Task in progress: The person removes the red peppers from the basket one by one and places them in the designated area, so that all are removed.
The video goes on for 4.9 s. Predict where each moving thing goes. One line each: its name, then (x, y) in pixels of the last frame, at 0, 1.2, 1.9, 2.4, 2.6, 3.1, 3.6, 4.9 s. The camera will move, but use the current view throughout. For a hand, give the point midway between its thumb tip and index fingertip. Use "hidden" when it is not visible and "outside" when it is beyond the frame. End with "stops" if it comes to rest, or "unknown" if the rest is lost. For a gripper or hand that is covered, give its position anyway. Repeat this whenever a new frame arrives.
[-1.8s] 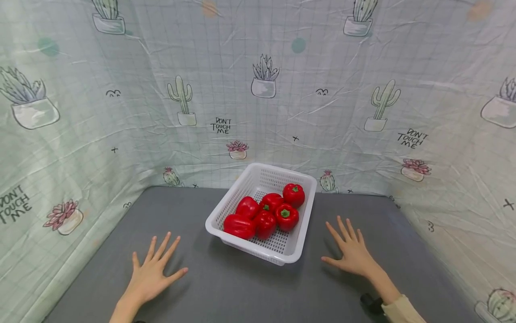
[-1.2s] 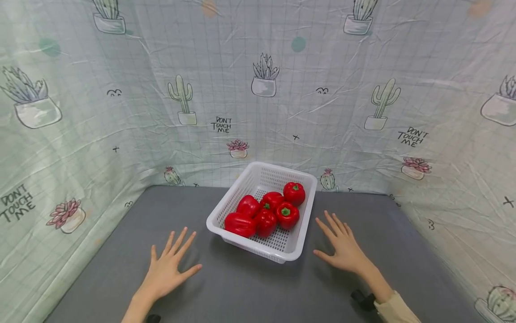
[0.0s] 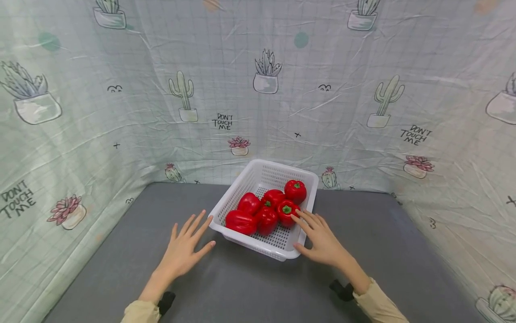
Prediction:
red bell pepper: (241, 223) (241, 223) (241, 223) (241, 223) (241, 223) (239, 220) (240, 219) (270, 221)
left hand: (212, 231) (221, 218) stops
right hand: (291, 232) (250, 221) (234, 218) (231, 218) (232, 219) (234, 223) (235, 221) (267, 223)

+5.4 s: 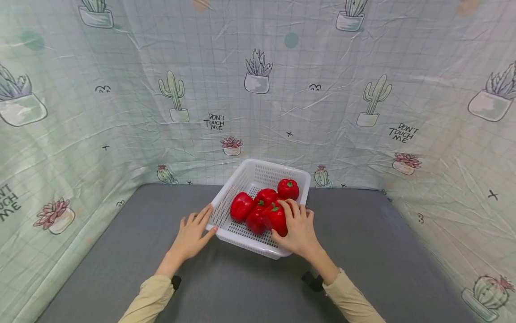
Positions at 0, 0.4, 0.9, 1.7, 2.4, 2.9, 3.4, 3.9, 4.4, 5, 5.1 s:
red bell pepper: (277, 218) (286, 215) (304, 208) (326, 204) (331, 198) (330, 197) stops
right hand: (274, 218) (283, 216) (300, 209) (324, 203) (329, 196) (329, 195) (327, 195) stops

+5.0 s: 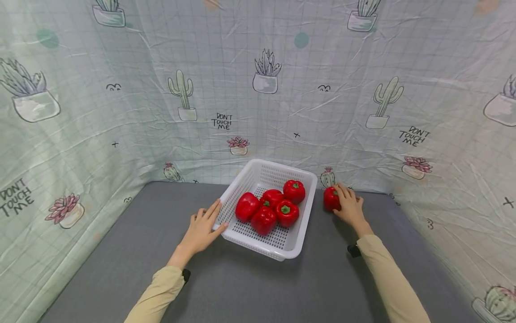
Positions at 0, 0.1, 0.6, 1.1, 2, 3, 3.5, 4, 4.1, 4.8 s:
right hand: (333, 198) (332, 198) (328, 193) (312, 185) (291, 184) (288, 188) (289, 188) (290, 189) (290, 189) (291, 185)

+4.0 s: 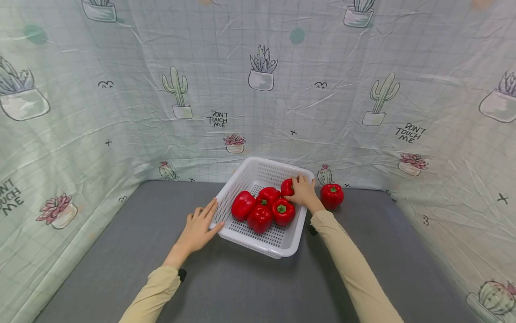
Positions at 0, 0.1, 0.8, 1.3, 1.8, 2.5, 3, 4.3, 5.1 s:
red bell pepper: (290, 188) (290, 188) (291, 184) (294, 184) (298, 182) (311, 181) (330, 185) (360, 194) (356, 196)
right hand: (287, 187) (287, 187) (287, 182) (290, 183) (294, 180) (306, 179) (325, 183) (356, 191) (352, 194)

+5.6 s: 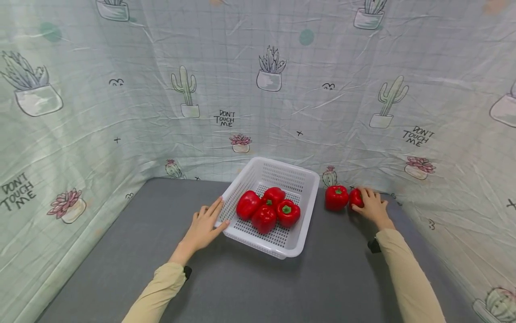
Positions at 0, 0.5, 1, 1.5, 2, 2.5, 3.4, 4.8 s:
right hand: (355, 197) (355, 198) (354, 198) (355, 198) (348, 199) (336, 201) (299, 210) (277, 210)

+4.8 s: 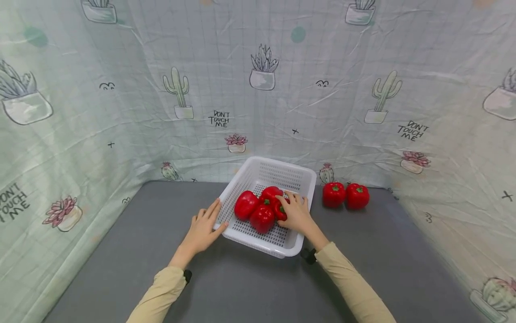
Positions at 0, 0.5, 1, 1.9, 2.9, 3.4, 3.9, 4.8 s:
red bell pepper: (285, 210) (284, 210) (284, 210) (284, 211) (292, 202) (301, 204) (318, 210) (332, 221)
right hand: (275, 209) (275, 213) (277, 213) (276, 215) (284, 207) (293, 206) (310, 211) (326, 219)

